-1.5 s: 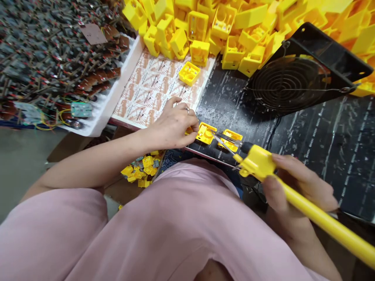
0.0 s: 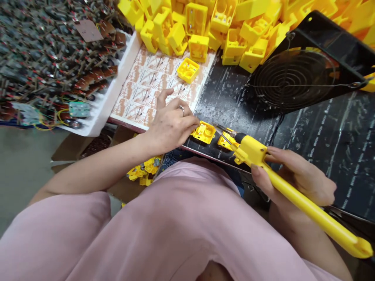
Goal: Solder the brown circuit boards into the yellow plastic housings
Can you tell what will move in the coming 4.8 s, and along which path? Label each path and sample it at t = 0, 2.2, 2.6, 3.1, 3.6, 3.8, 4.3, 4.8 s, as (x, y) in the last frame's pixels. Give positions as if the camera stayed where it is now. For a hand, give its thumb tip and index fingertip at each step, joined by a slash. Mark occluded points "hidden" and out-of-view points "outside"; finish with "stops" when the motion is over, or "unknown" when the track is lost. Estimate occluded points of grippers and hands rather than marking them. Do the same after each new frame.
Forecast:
yellow soldering gun: (252, 151) (282, 132) (262, 127) (255, 123) (233, 114) (235, 113) (227, 115) (224, 115)
yellow plastic housing: (204, 132) (148, 152) hidden hidden hidden hidden hidden hidden
yellow plastic housing: (227, 140) (227, 140) (229, 139) (224, 140) (212, 135) (214, 136) (208, 134) (207, 134)
yellow plastic housing: (187, 70) (187, 70) (197, 103) (209, 133) (206, 130) stops
small circuit board with wires: (27, 113) (27, 113) (27, 113) (27, 113) hidden hidden hidden outside
right hand: (248, 160)/(263, 144) (245, 150)/(243, 144) (229, 149)/(234, 140) (226, 147)/(227, 132) (207, 142)/(212, 127) (208, 139)/(213, 123) (210, 135)/(209, 125) (206, 136)/(207, 126)

